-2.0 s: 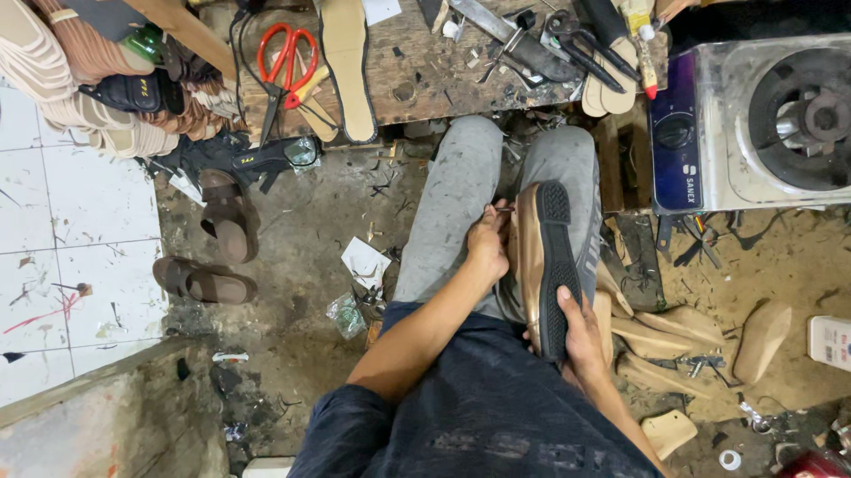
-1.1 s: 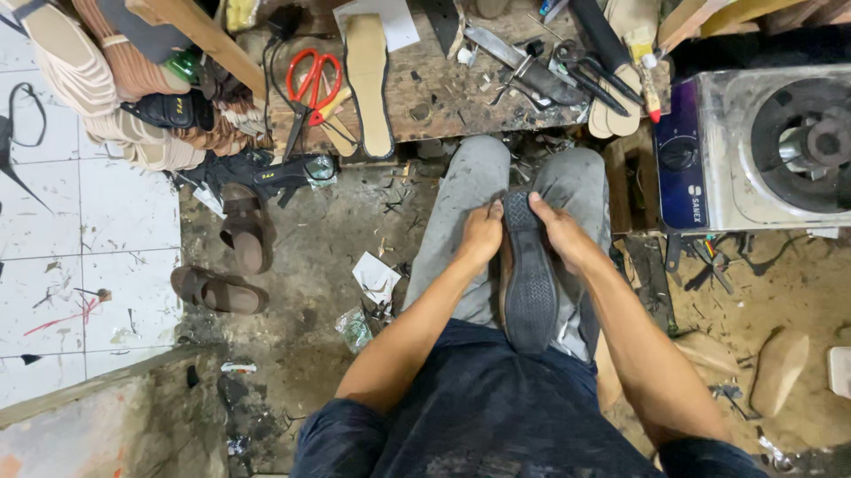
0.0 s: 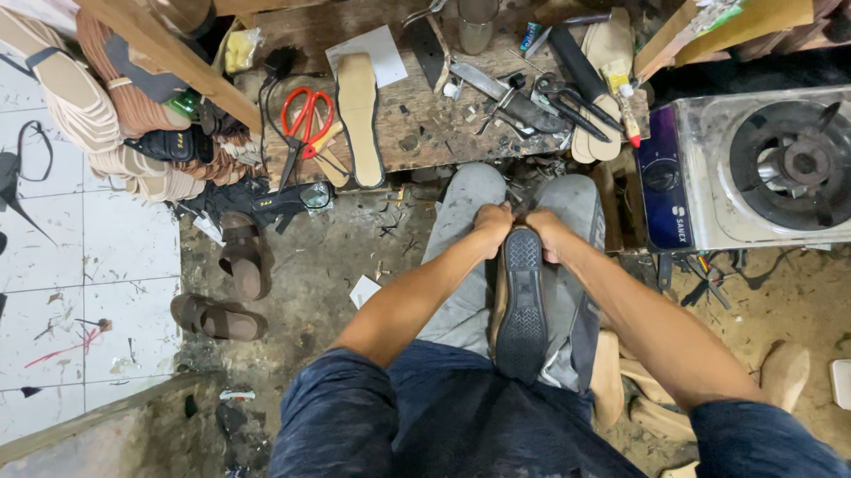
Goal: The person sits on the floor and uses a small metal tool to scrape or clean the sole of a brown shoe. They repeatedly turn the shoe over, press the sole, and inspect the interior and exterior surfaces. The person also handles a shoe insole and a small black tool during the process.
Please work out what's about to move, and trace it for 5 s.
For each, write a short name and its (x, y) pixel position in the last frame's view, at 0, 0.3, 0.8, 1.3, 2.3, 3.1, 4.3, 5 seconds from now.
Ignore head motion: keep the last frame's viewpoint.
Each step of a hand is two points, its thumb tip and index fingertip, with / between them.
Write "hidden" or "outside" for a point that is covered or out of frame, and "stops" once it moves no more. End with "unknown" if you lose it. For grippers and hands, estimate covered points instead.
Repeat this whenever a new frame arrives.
bronze flat shoe with black sole: (520, 303) (521, 309) (521, 312) (519, 319) (510, 293) (450, 243) (488, 187) (476, 173)
wooden shoe last: hidden hidden hidden hidden hidden (506, 254) (501, 353) (501, 353)
left hand: (511, 195)/(513, 214) (516, 201)/(519, 218) (517, 210)/(518, 225) (514, 215)/(514, 230) (522, 194)/(529, 212) (404, 226)/(490, 223) (441, 168)/(479, 154) (419, 163)/(472, 149)
right hand: (510, 217)/(507, 224) (517, 223)/(511, 228) (521, 225)/(511, 230) (518, 231)/(511, 238) (536, 315)/(520, 298) (481, 310)/(495, 259) (502, 287)/(507, 274) (494, 288)/(496, 284)

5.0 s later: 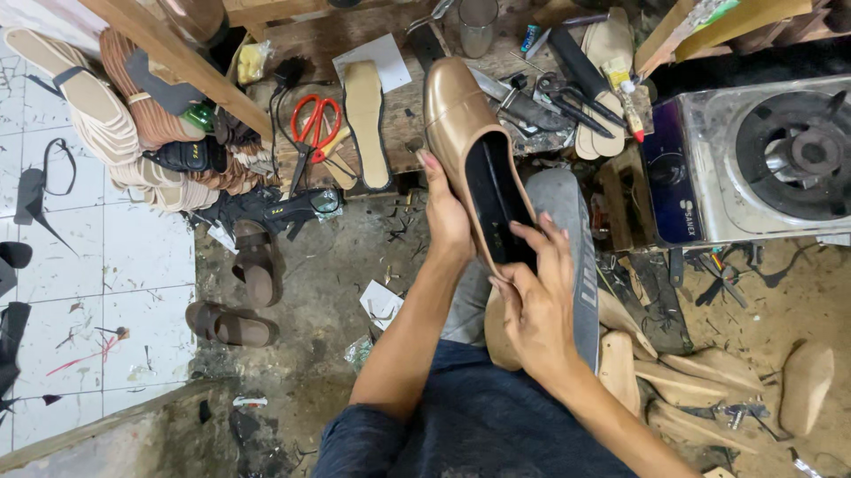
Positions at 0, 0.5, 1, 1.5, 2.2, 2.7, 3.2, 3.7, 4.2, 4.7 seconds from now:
bronze flat shoe with black sole: (479, 166) (448, 162) (487, 183) (440, 182) (470, 211) (490, 191) (503, 161) (512, 176) (503, 218) (505, 224)
left hand: (423, 159)/(475, 146) (392, 138)/(481, 127) (419, 159)/(509, 159) (371, 165)/(473, 153) (389, 141)/(481, 122) (407, 156)/(450, 136) (499, 216)/(498, 215) (499, 241)/(506, 225) (500, 245)/(508, 196) (512, 245)/(523, 216)
right hand: (500, 278)/(502, 273) (495, 294)/(507, 276) (526, 234)/(552, 189) (512, 270)/(513, 214) (526, 283)/(482, 277) (536, 285)/(522, 249) (521, 281)/(535, 228) (526, 306)/(554, 229) (537, 263)/(551, 221) (534, 258)/(542, 221)

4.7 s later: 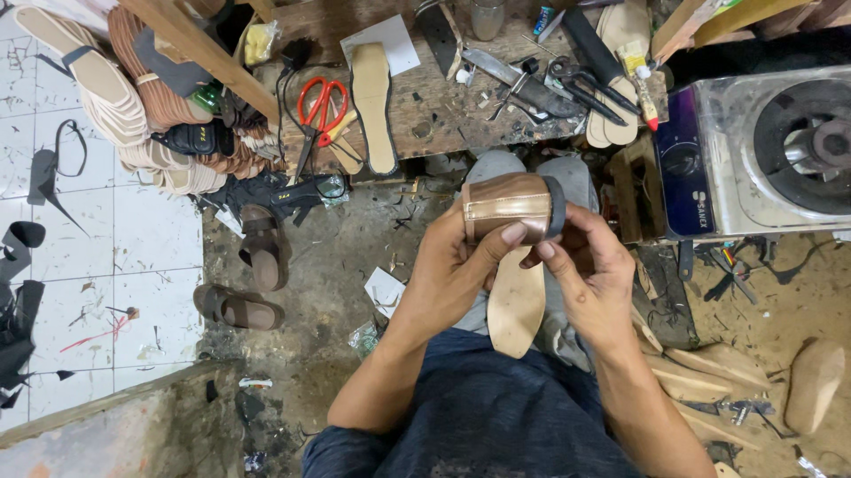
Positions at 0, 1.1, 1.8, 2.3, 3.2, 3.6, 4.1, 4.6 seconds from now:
bronze flat shoe with black sole: (511, 208) (517, 219) (517, 218) (522, 220) (575, 200) (430, 53) outside outside
left hand: (517, 228)/(529, 200) (521, 229)/(533, 209) (520, 226)/(530, 212) (523, 218)/(528, 211) (508, 254)/(498, 230) (397, 211)/(378, 195) outside outside
right hand: (539, 245)/(548, 207) (534, 263)/(564, 198) (531, 265)/(566, 209) (521, 269)/(574, 215) (538, 273)/(562, 275) (537, 264)/(555, 249) (558, 258)/(568, 245) (562, 262)/(568, 249)

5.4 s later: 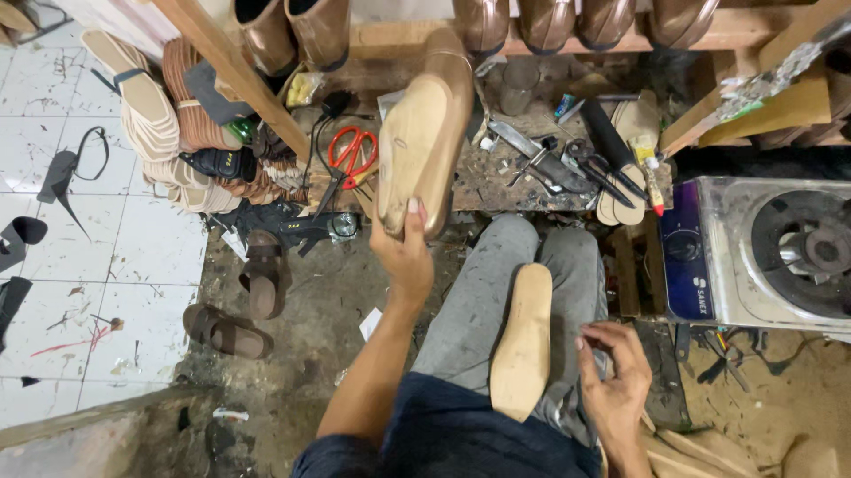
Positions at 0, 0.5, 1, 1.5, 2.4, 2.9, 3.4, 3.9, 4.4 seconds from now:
bronze flat shoe with black sole: (428, 135) (441, 180) (440, 156) (440, 156) (438, 157) (436, 170) (532, 342) (576, 354) (561, 354)
wooden shoe last: (523, 341) (523, 341) (528, 337) (538, 328) (661, 445) (630, 399) hidden hidden hidden
wooden shoe last: (411, 146) (437, 183) (438, 158) (438, 158) (437, 159) (428, 169) (537, 316) (549, 331) (535, 332)
left hand: (412, 207)/(390, 183) (444, 221)/(419, 196) (483, 238)/(458, 214) (522, 259)/(534, 258) (451, 204)/(417, 175) (437, 195)/(419, 179) (473, 286)/(507, 305) (516, 275)/(537, 279) (516, 273)/(538, 278)
right hand: (578, 339)/(584, 327) (523, 333)/(530, 311) (487, 367)/(525, 302) (506, 362)/(544, 303) (638, 422)/(652, 416) (630, 397)/(647, 383) (549, 380)/(569, 325) (598, 361)/(555, 370) (571, 360)/(552, 361)

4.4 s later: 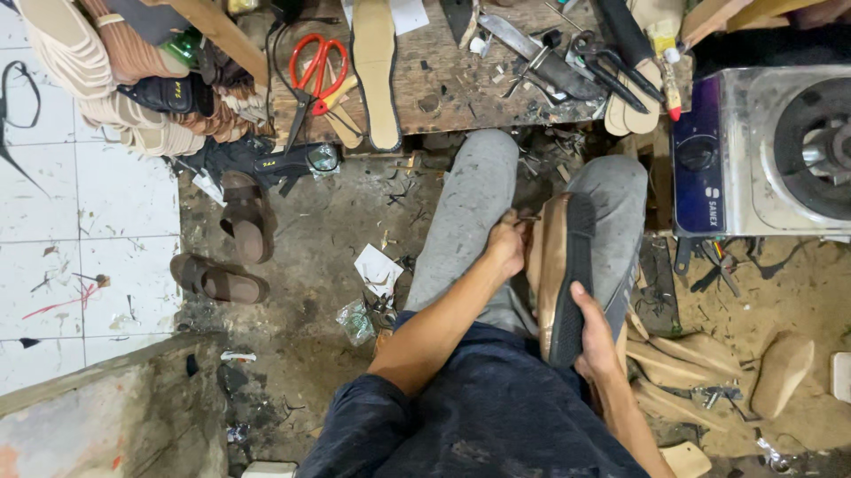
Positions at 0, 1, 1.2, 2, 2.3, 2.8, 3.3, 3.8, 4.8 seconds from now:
bronze flat shoe with black sole: (564, 279) (542, 274) (543, 275) (552, 280) (553, 282) (554, 278) (550, 286) (552, 290) (622, 254)
wooden shoe last: (536, 259) hidden hidden hidden hidden hidden hidden hidden (518, 286)
small metal hook tool: (525, 219) (533, 185) hidden hidden hidden hidden hidden hidden hidden
left hand: (515, 198)/(538, 202) (524, 181)/(529, 177) (533, 176)/(529, 180) (553, 180)/(549, 190) (551, 181)/(545, 189) (548, 176)/(540, 192) (554, 180)/(546, 198) (561, 178)/(552, 199) (508, 152)/(542, 133)
right hand: (575, 286)/(555, 288) (543, 177)/(538, 186) (535, 178)/(530, 185) (545, 193)/(535, 201) (554, 192)/(543, 197) (550, 184)/(539, 195) (556, 202)/(545, 204) (564, 189)/(553, 198) (640, 330)/(650, 247)

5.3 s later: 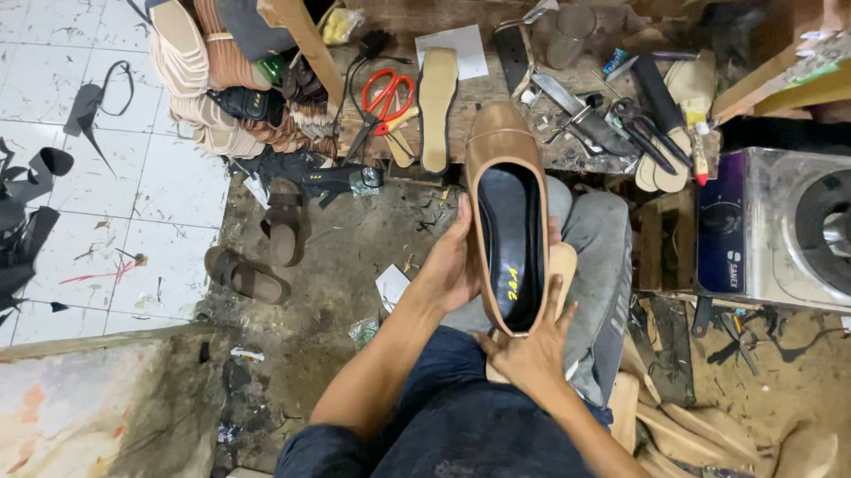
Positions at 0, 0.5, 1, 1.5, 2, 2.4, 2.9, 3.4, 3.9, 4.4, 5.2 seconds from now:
bronze flat shoe with black sole: (508, 219) (526, 177) (527, 171) (556, 201) (562, 204) (618, 192) (569, 189) (571, 207) (579, 218) (560, 226) (506, 268)
wooden shoe last: (556, 285) (619, 286) stops
left hand: (460, 194)/(532, 203) (480, 170)/(559, 181) (469, 139)/(556, 144) (499, 172)/(550, 171) (496, 180)/(539, 175) (529, 175)/(505, 146) (535, 165)/(500, 123) (559, 155)/(545, 117) (579, 177)/(568, 135) (532, 165)/(541, 148) (479, 210)/(524, 215)
right hand: (490, 328)/(515, 274) (547, 320)/(582, 271) (534, 301)/(552, 287) (546, 261)/(663, 201) (562, 246)/(668, 201) (716, 242)/(698, 201) (616, 252)/(661, 217) (557, 267)/(564, 260) (563, 268)/(568, 261) (668, 237)/(694, 218) (797, 126)/outside

